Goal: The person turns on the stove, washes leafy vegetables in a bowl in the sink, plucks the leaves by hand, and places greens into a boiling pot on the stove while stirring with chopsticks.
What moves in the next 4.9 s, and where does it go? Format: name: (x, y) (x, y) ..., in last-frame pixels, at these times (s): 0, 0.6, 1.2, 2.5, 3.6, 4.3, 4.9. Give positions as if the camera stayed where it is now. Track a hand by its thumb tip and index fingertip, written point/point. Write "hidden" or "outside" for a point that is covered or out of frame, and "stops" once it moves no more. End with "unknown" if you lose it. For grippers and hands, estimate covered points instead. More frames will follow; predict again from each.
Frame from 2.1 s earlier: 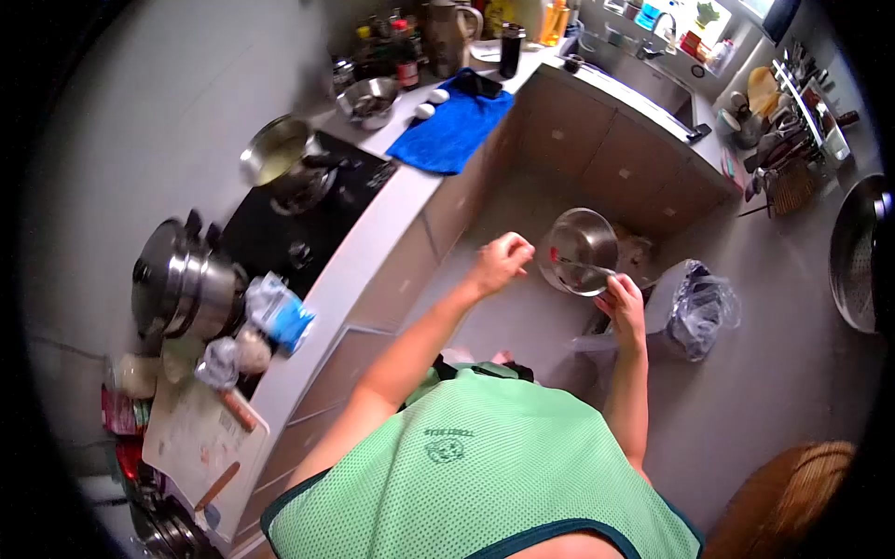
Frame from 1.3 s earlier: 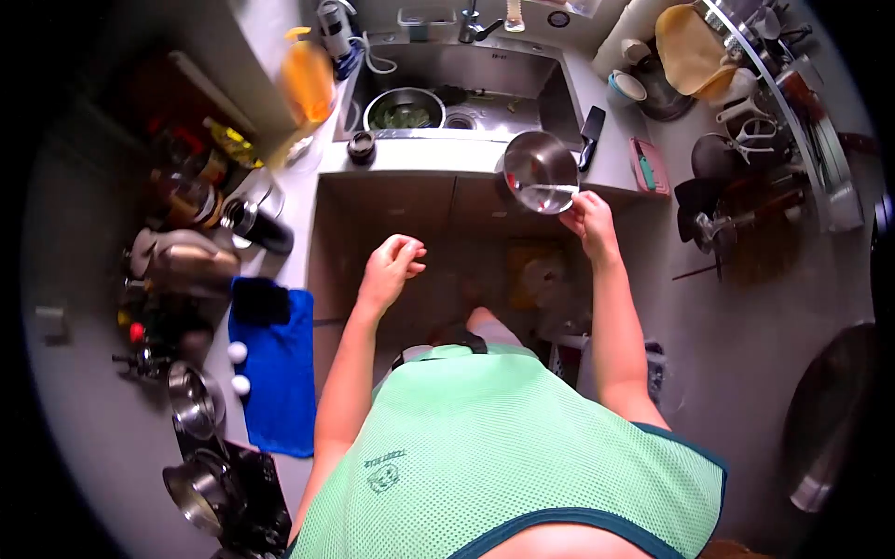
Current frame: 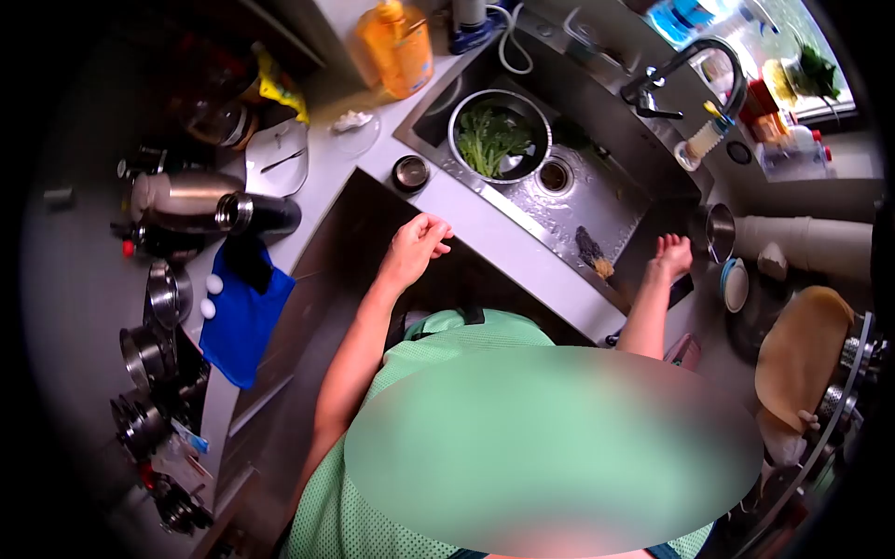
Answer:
left hand: (443, 225)/(447, 232) (368, 248)/(375, 251) (244, 366)/(259, 357) (186, 415)/(175, 413) (183, 412)/(181, 415) stops
right hand: (682, 236)/(675, 235) (484, 152)/(500, 152) (292, 216)/(302, 224) (219, 380)/(205, 361) (223, 394)/(205, 366) unknown

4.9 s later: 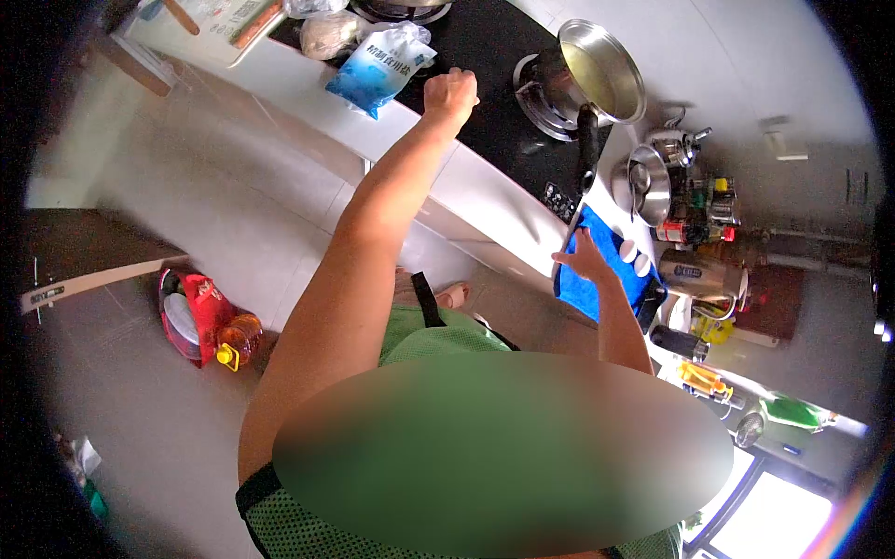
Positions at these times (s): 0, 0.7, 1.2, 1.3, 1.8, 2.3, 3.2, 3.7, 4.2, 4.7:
bunch of leafy greens: (666, 416) (666, 416) (666, 416) (666, 416) (666, 416) (666, 416) (639, 390) stops
left hand: (474, 96)/(463, 85) (471, 99)/(462, 87) (483, 106)/(469, 80) (496, 124)/(485, 98) (617, 307)/(618, 303) (658, 413)/(656, 412) (664, 398)/(683, 386) (653, 418)/(662, 415) stops
right hand: (552, 258)/(579, 229) (552, 257)/(580, 228) (553, 256)/(581, 230) (554, 254)/(581, 230) (617, 321)/(620, 313) (666, 435)/(665, 430) (627, 401)/(637, 399) (627, 403)/(632, 397) stops

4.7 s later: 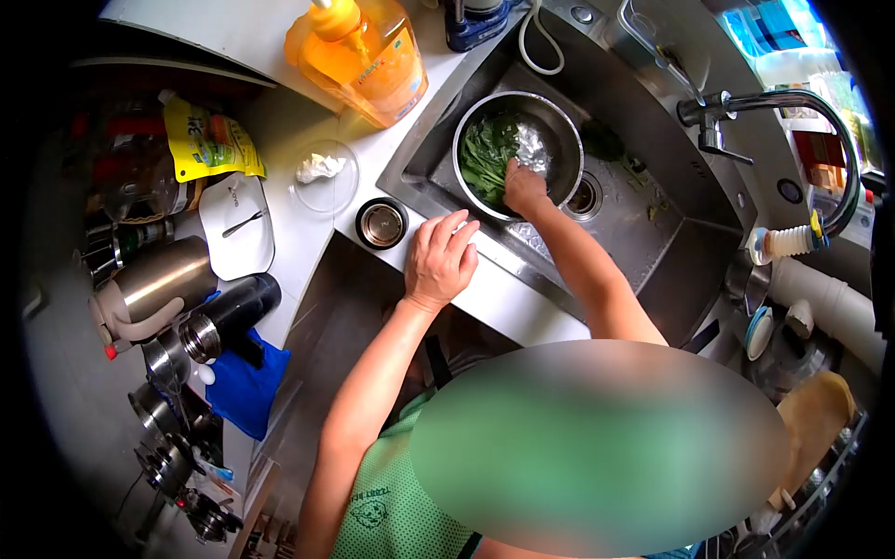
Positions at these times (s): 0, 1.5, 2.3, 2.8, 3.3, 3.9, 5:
bunch of leafy greens: (489, 154) (544, 140) (577, 130) (601, 141) (577, 209) (596, 171) (648, 203)
right hand: (511, 190)/(516, 171) (547, 174)/(552, 180) (598, 173)/(599, 168) (599, 198)/(599, 197) (587, 208)/(586, 208) (582, 214)/(580, 209) (632, 233)/(631, 229)

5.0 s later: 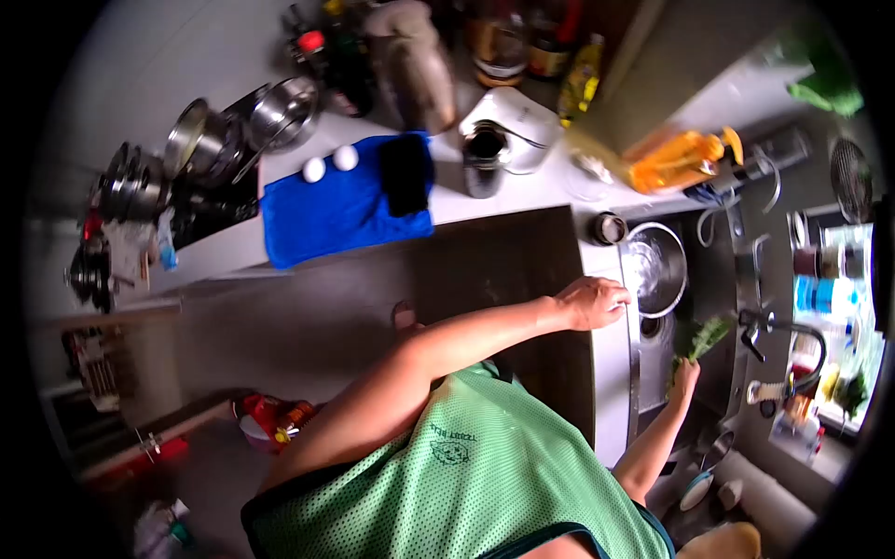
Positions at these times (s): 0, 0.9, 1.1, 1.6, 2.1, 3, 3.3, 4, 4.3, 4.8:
bunch of leafy greens: (702, 344) (181, 122) (185, 107) (206, 81) (221, 80) (213, 87) stops
left hand: (618, 307)/(623, 300) (183, 225)/(189, 212) (180, 186)/(183, 169) (205, 122)/(202, 109) (211, 112)/(217, 102) (203, 109)/(210, 109) (203, 104)/(211, 108) (207, 104)/(214, 104) (195, 104)/(204, 107) (196, 100)/(205, 101)
right hand: (681, 356)/(679, 356) (188, 156)/(193, 153) (186, 134)/(196, 129) (199, 100)/(205, 104) (215, 91)/(216, 93) (208, 102)/(209, 102) (209, 104)/(209, 104) (203, 111)/(204, 108) (206, 105)/(207, 105) (206, 104)/(207, 104)

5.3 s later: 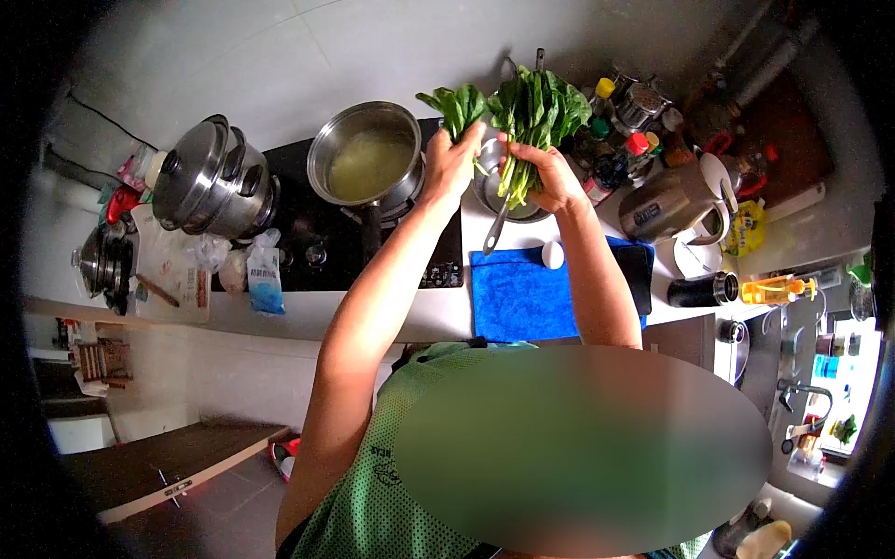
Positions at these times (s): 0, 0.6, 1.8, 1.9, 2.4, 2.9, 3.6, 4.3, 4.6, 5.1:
left hand: (484, 128)/(482, 135) (505, 140)/(500, 152) (478, 140)/(479, 152) (481, 146)/(481, 154) (473, 143)/(471, 147) (483, 145)/(479, 148) (491, 143)/(489, 152) (486, 136)/(490, 147) (463, 128)/(474, 136) (435, 118)/(448, 119)
right hand: (515, 146)/(504, 141) (505, 154)/(499, 152) (495, 153)/(489, 159) (492, 157)/(487, 162) (496, 164)/(497, 166) (497, 162)/(493, 164) (500, 159)/(497, 159) (502, 146)/(499, 151) (503, 142)/(499, 147) (490, 144)/(484, 148)

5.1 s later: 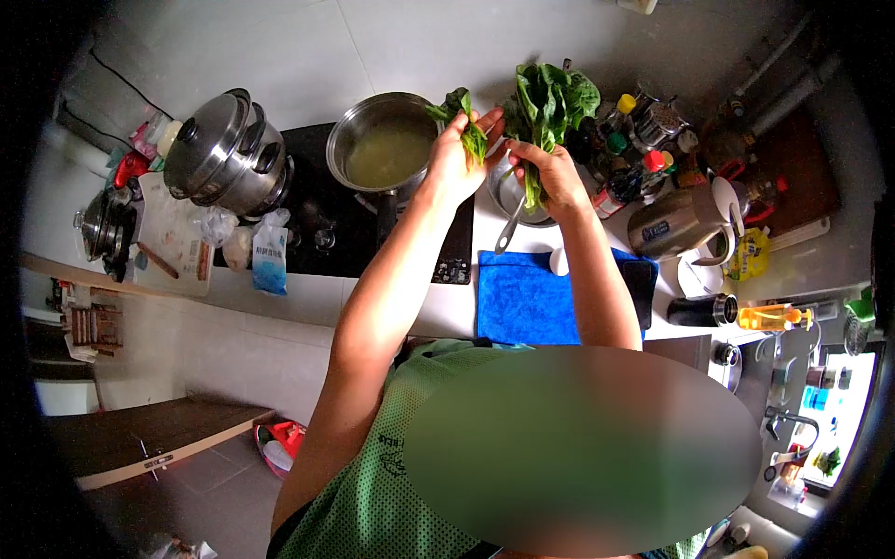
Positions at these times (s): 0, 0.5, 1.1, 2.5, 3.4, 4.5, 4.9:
left hand: (464, 114)/(477, 117) (497, 126)/(502, 147) (509, 133)/(511, 147) (507, 126)/(506, 138) (511, 126)/(513, 135) (521, 138)/(521, 149) (522, 128)/(524, 138)
right hand: (517, 145)/(511, 149) (529, 144)/(520, 145) (527, 156)/(518, 153) (538, 151)/(525, 150) (530, 145)/(524, 147) (527, 149)/(523, 153) (530, 140)/(525, 144)

